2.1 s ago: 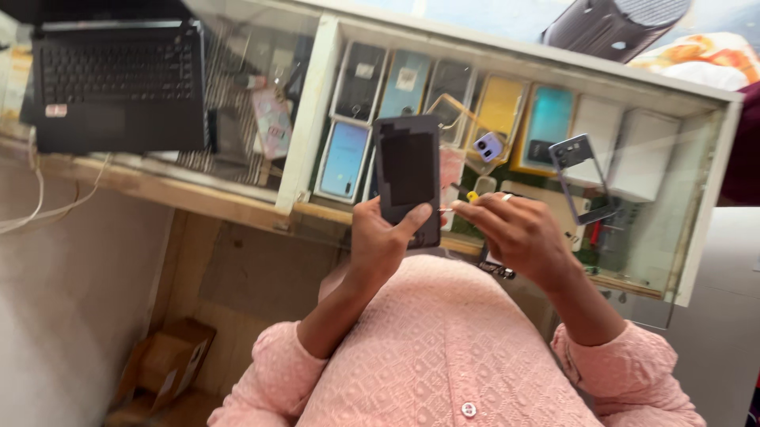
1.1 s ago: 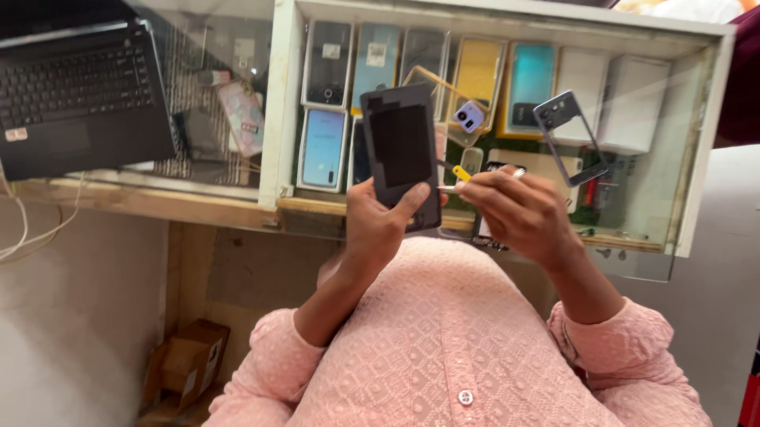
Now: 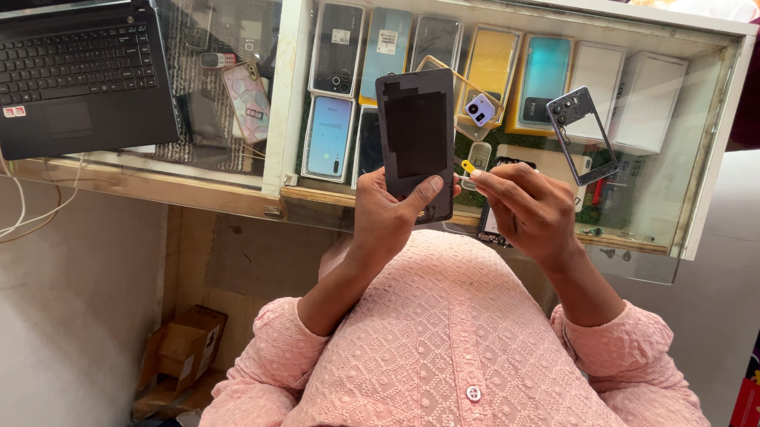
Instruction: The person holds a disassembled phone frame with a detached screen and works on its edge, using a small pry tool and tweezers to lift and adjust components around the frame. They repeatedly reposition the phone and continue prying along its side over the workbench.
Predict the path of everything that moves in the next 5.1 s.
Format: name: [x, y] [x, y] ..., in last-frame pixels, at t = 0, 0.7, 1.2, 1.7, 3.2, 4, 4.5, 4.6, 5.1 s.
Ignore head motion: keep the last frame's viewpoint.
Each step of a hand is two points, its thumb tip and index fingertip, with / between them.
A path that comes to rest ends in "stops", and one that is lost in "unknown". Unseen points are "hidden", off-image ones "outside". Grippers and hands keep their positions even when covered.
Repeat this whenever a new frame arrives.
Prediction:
dark gray phone back panel: [417, 146] [423, 153] [415, 149] [413, 152] [416, 164] [407, 158] [407, 162] [408, 162] [416, 166]
thin metal tweezers: [468, 179] [467, 186] [463, 187] [466, 191] [459, 194] [462, 199] [458, 188] [457, 190] [457, 196]
left hand: [439, 178]/[446, 169] [441, 183]/[445, 176] [436, 180]/[440, 173] [435, 184]/[439, 175] [433, 194]/[436, 188] [431, 189]/[432, 181] [430, 190]/[438, 184] stops
right hand: [478, 183]/[474, 174] [488, 187]/[469, 179] [473, 190]/[465, 183] [470, 191]/[475, 189] [469, 194]/[463, 191] [466, 202]/[464, 193] [474, 194]/[460, 188] [476, 192]/[457, 189] [482, 196]/[460, 194]

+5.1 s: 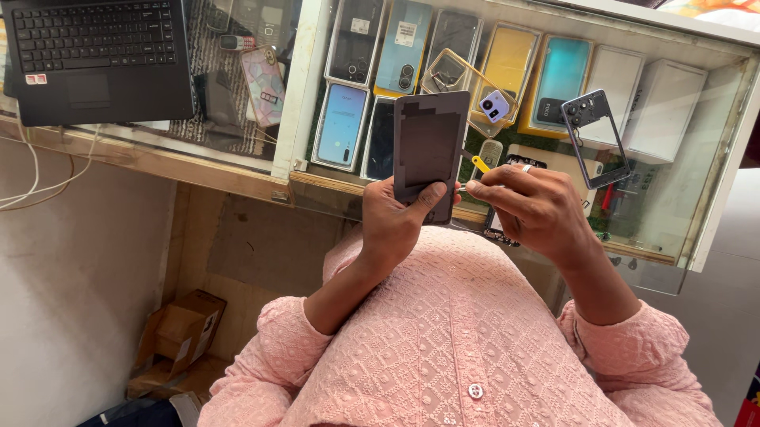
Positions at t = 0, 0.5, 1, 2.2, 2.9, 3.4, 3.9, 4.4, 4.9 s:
dark gray phone back panel: [427, 157] [431, 154] [428, 158] [426, 162] [419, 157] [414, 153] [413, 156] [408, 155] [412, 145]
thin metal tweezers: [467, 190] [471, 185] [468, 189] [468, 198] [479, 193] [471, 195] [468, 186] [460, 185] [465, 174]
left hand: [443, 186]/[449, 178] [446, 185]/[452, 176] [457, 194]/[455, 182] [446, 198]/[450, 183] [442, 191]/[447, 179] [434, 184]/[447, 174] [445, 191]/[450, 184] [440, 184]/[447, 181] [444, 174]/[452, 169]
right hand: [491, 192]/[470, 188] [492, 186]/[476, 188] [486, 196]/[471, 183] [472, 200]/[471, 193] [484, 196]/[482, 186] [472, 198]/[474, 191] [471, 191]/[470, 184] [467, 188]/[459, 183] [471, 175]/[471, 171]

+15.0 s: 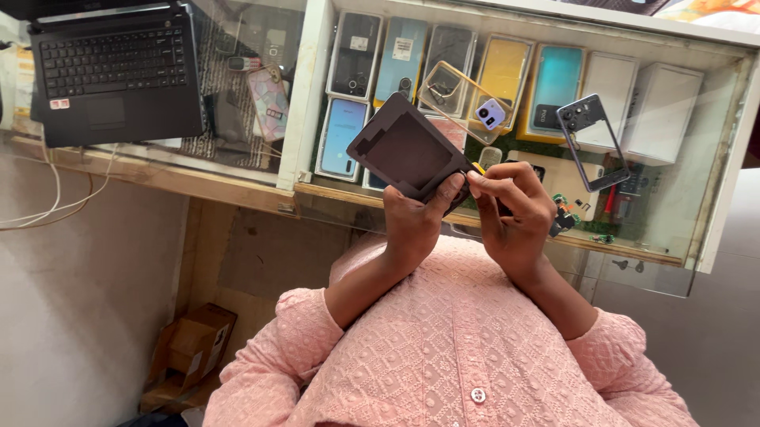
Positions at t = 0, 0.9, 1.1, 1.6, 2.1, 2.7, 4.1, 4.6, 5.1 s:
right hand: [476, 183]/[473, 174] [472, 182]/[470, 177] [478, 180]/[477, 177] [483, 180]/[484, 172] [481, 182]/[489, 178] [485, 183]/[486, 175] [478, 188]/[477, 172] [487, 186]/[478, 167] [482, 189]/[479, 181]

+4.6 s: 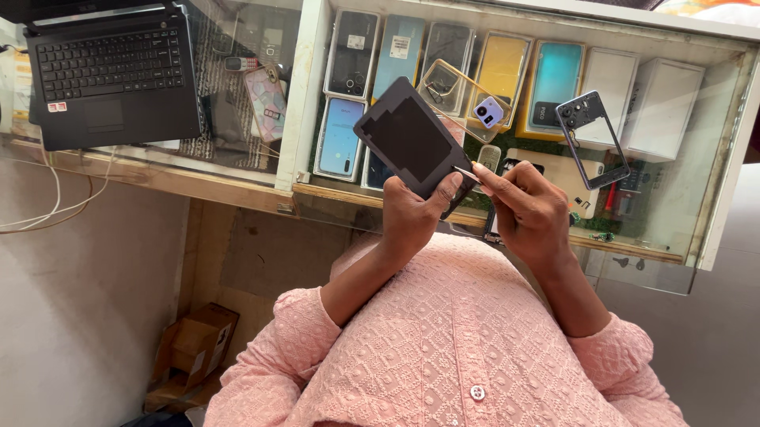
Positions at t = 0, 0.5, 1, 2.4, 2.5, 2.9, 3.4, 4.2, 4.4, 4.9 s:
dark gray phone back panel: [414, 146] [418, 152] [413, 149] [420, 150] [419, 151] [420, 152] [422, 153] [418, 151] [416, 152] [423, 193]
thin metal tweezers: [474, 177] [472, 183] [473, 182] [478, 183] [477, 184] [479, 188] [479, 182] [494, 177] [489, 183] [467, 221]
left hand: [456, 174]/[460, 179] [458, 181]/[459, 184] [458, 181]/[460, 184] [464, 184]/[462, 185] [464, 186]/[462, 188] [464, 187]/[462, 187] [464, 192]/[463, 189] [450, 192]/[455, 176] [444, 195]/[454, 171] [444, 233]/[445, 223]
right hand: [485, 185]/[476, 166] [481, 188]/[477, 180] [481, 185]/[479, 178] [482, 189]/[493, 186] [483, 188]/[486, 183] [475, 197]/[483, 182] [491, 188]/[486, 178] [499, 180]/[503, 174] [492, 185]/[491, 178] [474, 226]/[469, 217]

